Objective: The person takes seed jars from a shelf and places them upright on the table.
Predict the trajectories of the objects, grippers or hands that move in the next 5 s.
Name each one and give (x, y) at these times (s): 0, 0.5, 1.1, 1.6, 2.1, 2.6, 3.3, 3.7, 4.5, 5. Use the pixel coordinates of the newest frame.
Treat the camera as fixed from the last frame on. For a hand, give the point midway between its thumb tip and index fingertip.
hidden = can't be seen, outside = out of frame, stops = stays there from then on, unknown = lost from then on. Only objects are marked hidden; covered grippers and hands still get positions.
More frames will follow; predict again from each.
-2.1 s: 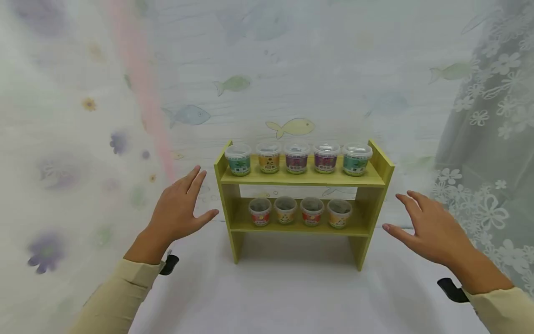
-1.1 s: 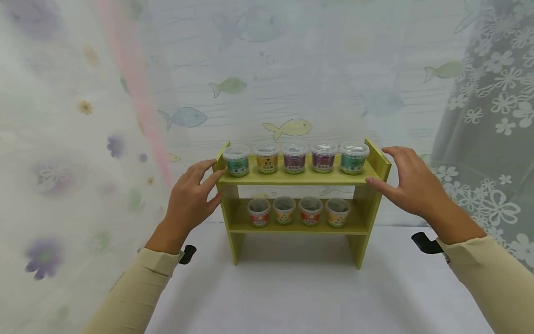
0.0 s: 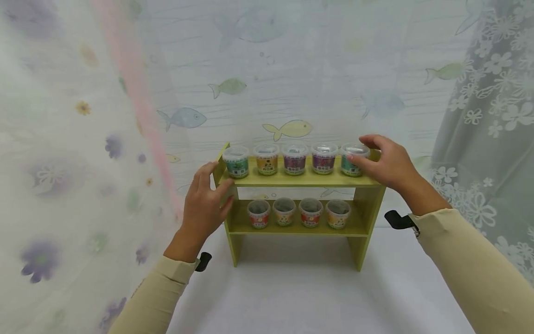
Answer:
teal-label seed jar: (354, 160) (354, 160) (357, 164) (357, 165) (354, 169) (340, 182) (306, 216) (288, 231) (261, 253) (251, 270)
right hand: (351, 148) (350, 149) (349, 154) (350, 155) (347, 160) (333, 175) (299, 211) (281, 228) (255, 251) (242, 269)

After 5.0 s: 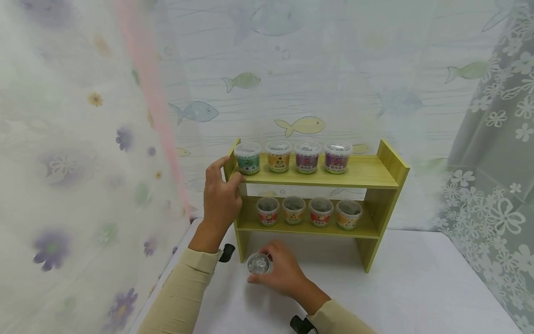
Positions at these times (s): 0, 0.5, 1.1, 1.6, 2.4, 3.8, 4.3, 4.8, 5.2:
teal-label seed jar: (259, 267) (250, 283) (245, 290) stops
right hand: (250, 266) (242, 283) (238, 289) (239, 288) (248, 264) (281, 215) (300, 193) (321, 173) (335, 149)

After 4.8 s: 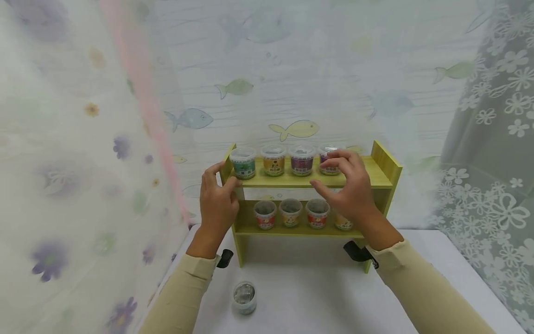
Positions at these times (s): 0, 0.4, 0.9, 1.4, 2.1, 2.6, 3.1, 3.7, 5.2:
right hand: (315, 175) (328, 150) stops

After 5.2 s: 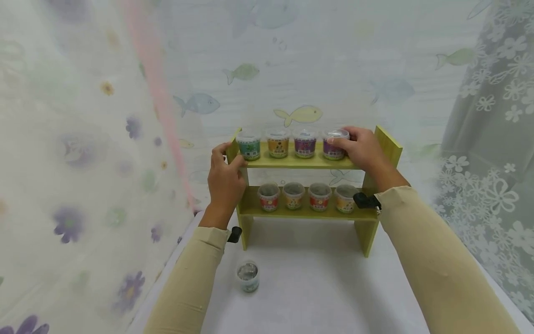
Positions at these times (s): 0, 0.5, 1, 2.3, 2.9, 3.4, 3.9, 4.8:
purple-label seed jar: (335, 144) (336, 147) (337, 149) (335, 161) (315, 195) (295, 232) (283, 259) (276, 274)
right hand: (328, 135) (329, 139) (330, 141) (328, 154) (310, 191) (289, 230) (277, 258) (270, 272)

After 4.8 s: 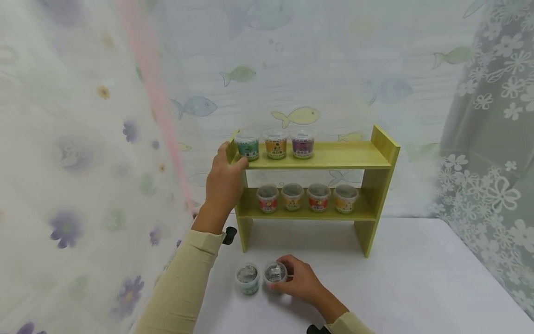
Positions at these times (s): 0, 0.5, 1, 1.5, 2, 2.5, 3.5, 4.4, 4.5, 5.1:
right hand: (269, 273) (271, 275) (270, 275) (270, 275) (268, 276) (268, 272) (278, 235) (295, 165) (299, 158) (303, 133)

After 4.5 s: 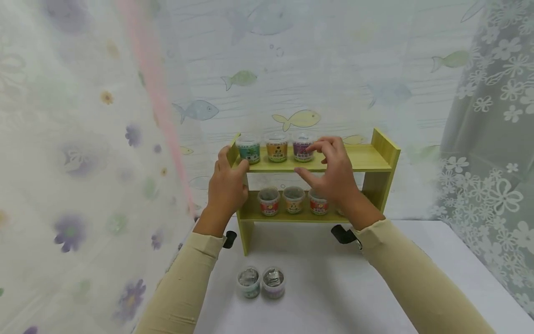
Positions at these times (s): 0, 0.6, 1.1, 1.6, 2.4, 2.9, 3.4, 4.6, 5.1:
purple-label seed jar: (303, 148) (303, 148) (304, 147) (305, 148) (306, 147) (307, 148) (308, 149) (315, 157) (316, 159)
right hand: (300, 161) (304, 137) (302, 132) (303, 135) (302, 136) (303, 137) (304, 137) (310, 147) (312, 148)

